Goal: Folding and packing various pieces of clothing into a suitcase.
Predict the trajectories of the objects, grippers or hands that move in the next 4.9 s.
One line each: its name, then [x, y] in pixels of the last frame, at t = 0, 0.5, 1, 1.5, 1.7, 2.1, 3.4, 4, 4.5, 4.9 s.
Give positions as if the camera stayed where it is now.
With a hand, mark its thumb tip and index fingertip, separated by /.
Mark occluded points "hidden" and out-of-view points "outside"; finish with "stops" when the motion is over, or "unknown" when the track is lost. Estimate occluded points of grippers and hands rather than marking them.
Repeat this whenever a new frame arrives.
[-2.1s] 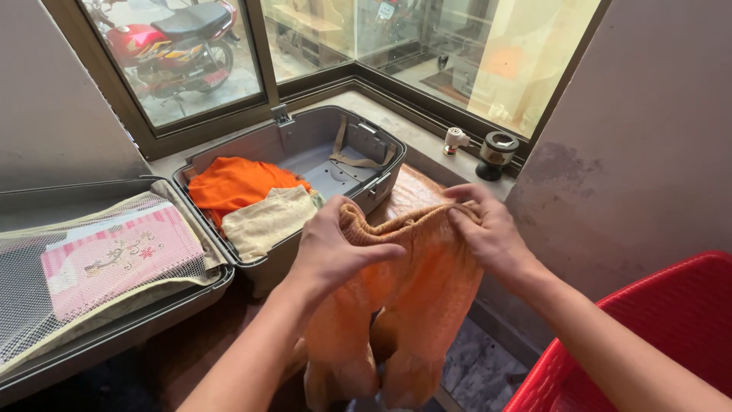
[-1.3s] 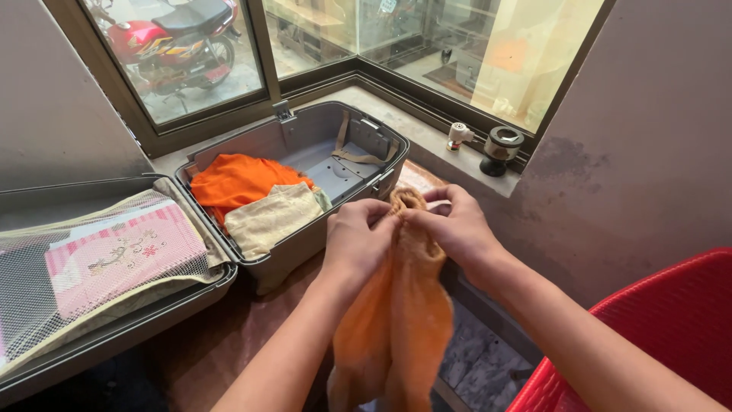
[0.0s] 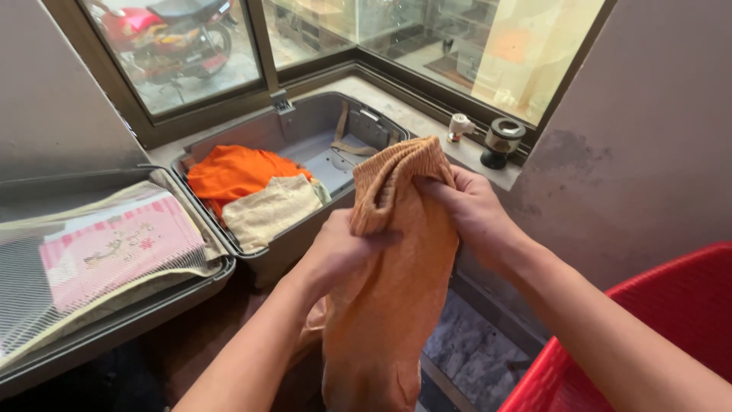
light orange trousers: [387, 278] [402, 255] [401, 245] [394, 274] [389, 281] [395, 278] [403, 281] [392, 289] [403, 305] [403, 292]
left hand: [398, 237]/[395, 224] [385, 186]/[399, 191] [369, 169]/[395, 178] [345, 160]/[391, 171] [334, 158]/[387, 173] [359, 217]/[372, 216] [325, 229]/[326, 210] [353, 223]/[353, 219] [363, 248]/[359, 235] [371, 240]/[361, 241]
right hand: [423, 180]/[409, 178] [437, 286]/[430, 271] [466, 249]/[460, 248] [427, 226]/[409, 233] [427, 218]/[406, 221] [436, 201]/[417, 199] [447, 211]/[438, 208] [437, 248]/[435, 224] [434, 239]/[466, 202] [449, 272]/[451, 259]

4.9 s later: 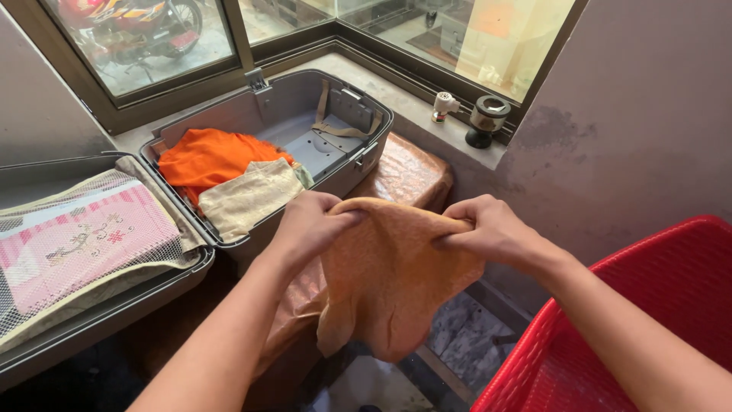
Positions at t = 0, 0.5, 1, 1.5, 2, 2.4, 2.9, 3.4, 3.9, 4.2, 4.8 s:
light orange trousers: [393, 269] [405, 255] [414, 267] [384, 252] [399, 253] [382, 276] [389, 270] [376, 264] [373, 221] [379, 235] [383, 256]
left hand: [360, 217]/[351, 219] [377, 240]/[370, 199] [375, 214]/[381, 219] [335, 175]/[355, 186] [381, 218]/[383, 199] [378, 209]/[376, 207] [383, 242]/[387, 197] [337, 182]/[302, 169] [295, 215]/[355, 222] [272, 217]/[347, 215] [319, 222]/[358, 218]
right hand: [440, 249]/[442, 235] [454, 189]/[461, 174] [477, 182]/[449, 190] [431, 247]/[410, 239] [446, 198]/[420, 203] [434, 222]/[458, 199] [405, 245]/[397, 216] [415, 197]/[396, 203] [422, 172]/[392, 173] [429, 183]/[403, 178] [437, 194]/[408, 200]

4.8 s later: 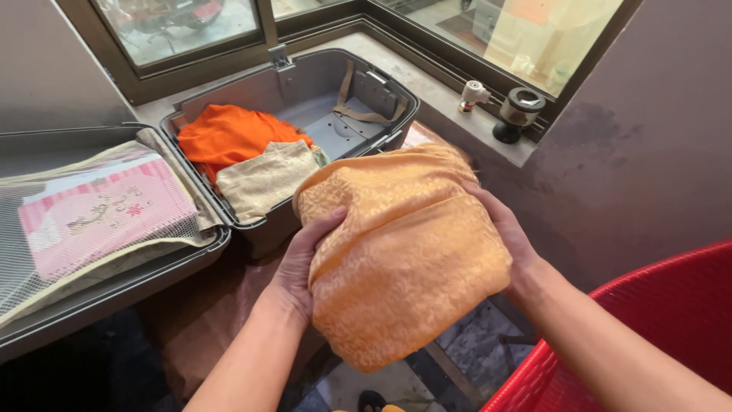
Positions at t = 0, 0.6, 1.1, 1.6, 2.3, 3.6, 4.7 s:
light orange trousers: [400, 250] [331, 234] [279, 159] [250, 121] [226, 169] [235, 194] [226, 197]
left hand: [339, 211]/[377, 209] [206, 176]/[289, 164] [176, 92]/[258, 96] [200, 102]/[207, 110] [221, 197]/[182, 173] [204, 179]/[221, 205] [232, 230]/[213, 188]
right hand: [461, 191]/[430, 194] [396, 197]/[373, 208] [330, 141]/[319, 150] [281, 114]/[276, 119] [251, 157]/[254, 159] [261, 177]/[262, 188] [259, 215]/[221, 187]

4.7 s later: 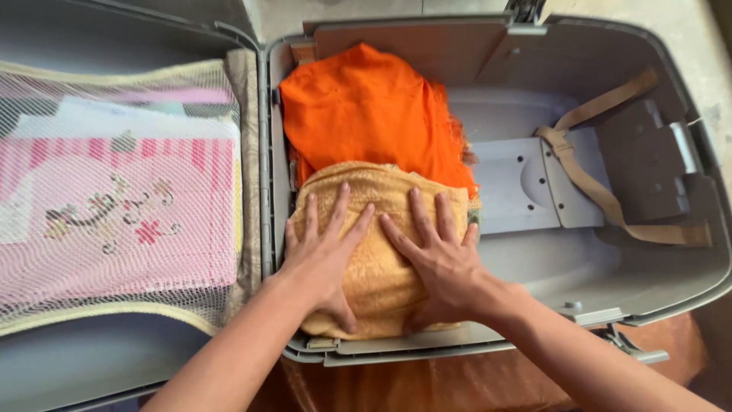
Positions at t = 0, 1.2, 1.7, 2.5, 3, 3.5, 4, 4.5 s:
light orange trousers: [381, 250] [378, 234] [374, 217] [411, 218] [404, 219] [407, 222] [412, 239] [418, 240]
left hand: [357, 334]/[370, 204] [307, 283]/[362, 188] [301, 244]/[355, 168] [332, 281]/[329, 263] [339, 285]/[323, 254] [333, 287]/[324, 267] [326, 259]/[310, 237] [351, 290]/[334, 244]
right hand: [412, 340]/[383, 217] [382, 296]/[383, 195] [378, 293]/[390, 178] [363, 273]/[336, 188] [386, 270]/[347, 193] [386, 270]/[350, 195] [348, 303]/[346, 215] [359, 301]/[357, 204]

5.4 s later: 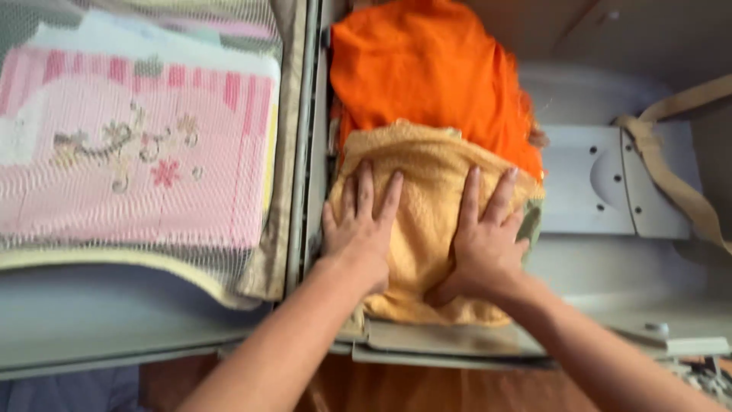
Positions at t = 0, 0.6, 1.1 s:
left hand: [373, 281]/[394, 170] [373, 272]/[380, 167] [344, 224]/[419, 151]
right hand: [426, 298]/[479, 163] [418, 285]/[472, 167] [419, 297]/[464, 169]

